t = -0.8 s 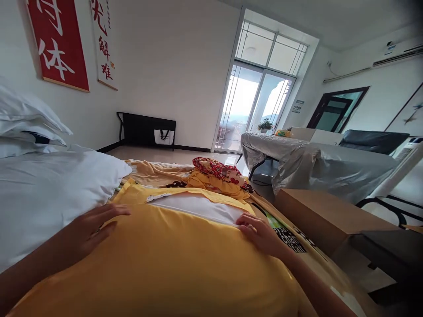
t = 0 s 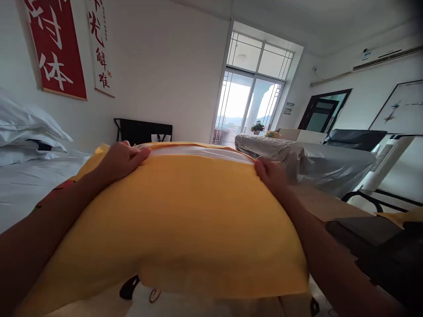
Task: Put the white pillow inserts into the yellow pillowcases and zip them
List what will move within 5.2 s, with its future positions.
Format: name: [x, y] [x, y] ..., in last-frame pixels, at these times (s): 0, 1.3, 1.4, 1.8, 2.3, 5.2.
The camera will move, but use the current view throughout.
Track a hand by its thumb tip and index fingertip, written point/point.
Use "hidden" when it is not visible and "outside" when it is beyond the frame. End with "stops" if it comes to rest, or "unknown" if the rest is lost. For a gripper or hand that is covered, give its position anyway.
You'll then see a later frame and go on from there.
yellow pillowcase: [182, 216] [173, 235] [173, 223] [177, 179] [173, 179] [175, 223]
white pillow insert: [192, 152] [160, 196] [165, 196] [179, 196] [177, 194] [160, 188]
left hand: [147, 156]/[128, 170] [128, 191]/[128, 192] [123, 173]/[122, 176] [122, 182]/[125, 179] [116, 185]/[119, 179] [168, 194]/[168, 191]
right hand: [241, 173]/[243, 181] [217, 194]/[216, 194] [230, 172]/[228, 171] [231, 193]/[230, 193] [232, 196]/[229, 194] [195, 197]/[194, 196]

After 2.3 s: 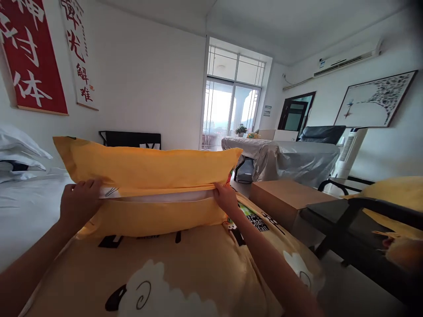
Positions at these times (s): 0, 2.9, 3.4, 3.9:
yellow pillowcase: [155, 183] [160, 225] [159, 226] [148, 233]
white pillow insert: [162, 197] [145, 192] [156, 193] [157, 195]
left hand: [100, 195]/[103, 189] [153, 198]/[155, 195] [141, 199]/[134, 202] [131, 198]/[117, 202]
right hand: [214, 193]/[212, 192] [181, 199]/[181, 198] [193, 193]/[199, 196] [191, 198]/[193, 198]

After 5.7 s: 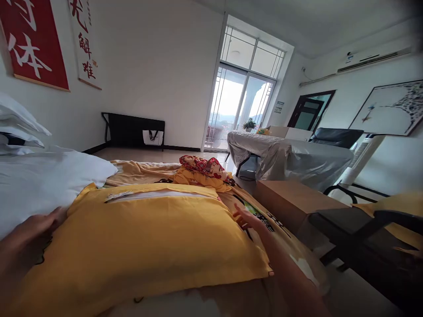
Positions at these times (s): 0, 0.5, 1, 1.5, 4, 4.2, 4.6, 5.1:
yellow pillowcase: [152, 240] [157, 245] [163, 243] [163, 243] [168, 204] [166, 203] [165, 204] [166, 199]
white pillow insert: [159, 195] [159, 207] [198, 216] stops
right hand: [238, 219]/[232, 224] [224, 213]/[223, 219] [187, 173]/[189, 169] [187, 195]/[189, 194] [217, 190]/[213, 195] [221, 186]/[217, 193] [223, 195]/[225, 198] [213, 203]/[206, 199]

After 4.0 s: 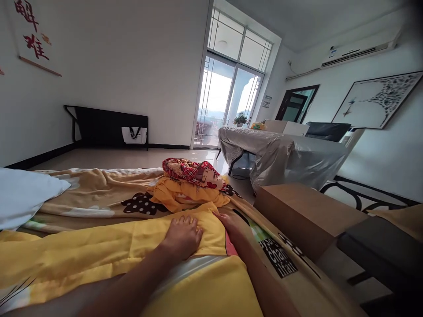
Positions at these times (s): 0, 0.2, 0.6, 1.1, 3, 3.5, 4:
yellow pillowcase: [132, 251] [128, 252] [128, 252] [122, 255] [132, 247] stops
white pillow insert: [185, 269] [185, 269] [185, 269] [185, 269] [78, 301] [69, 311] [75, 306]
left hand: [202, 228]/[197, 222] [204, 228]/[199, 218] [203, 230]/[200, 227] [195, 224]/[201, 217] [209, 251]/[216, 242] [220, 241]/[224, 238] [213, 232]/[217, 218]
right hand: [212, 211]/[207, 216] [219, 204]/[213, 212] [221, 216]/[224, 219] [209, 243]/[197, 233] [215, 227]/[211, 219] [222, 225]/[213, 218] [222, 227]/[214, 215]

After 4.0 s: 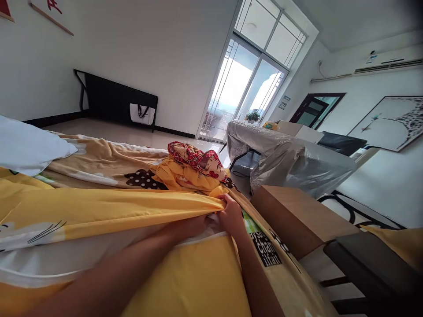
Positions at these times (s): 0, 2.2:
right hand: [220, 212]/[215, 201] [216, 209]/[210, 209]

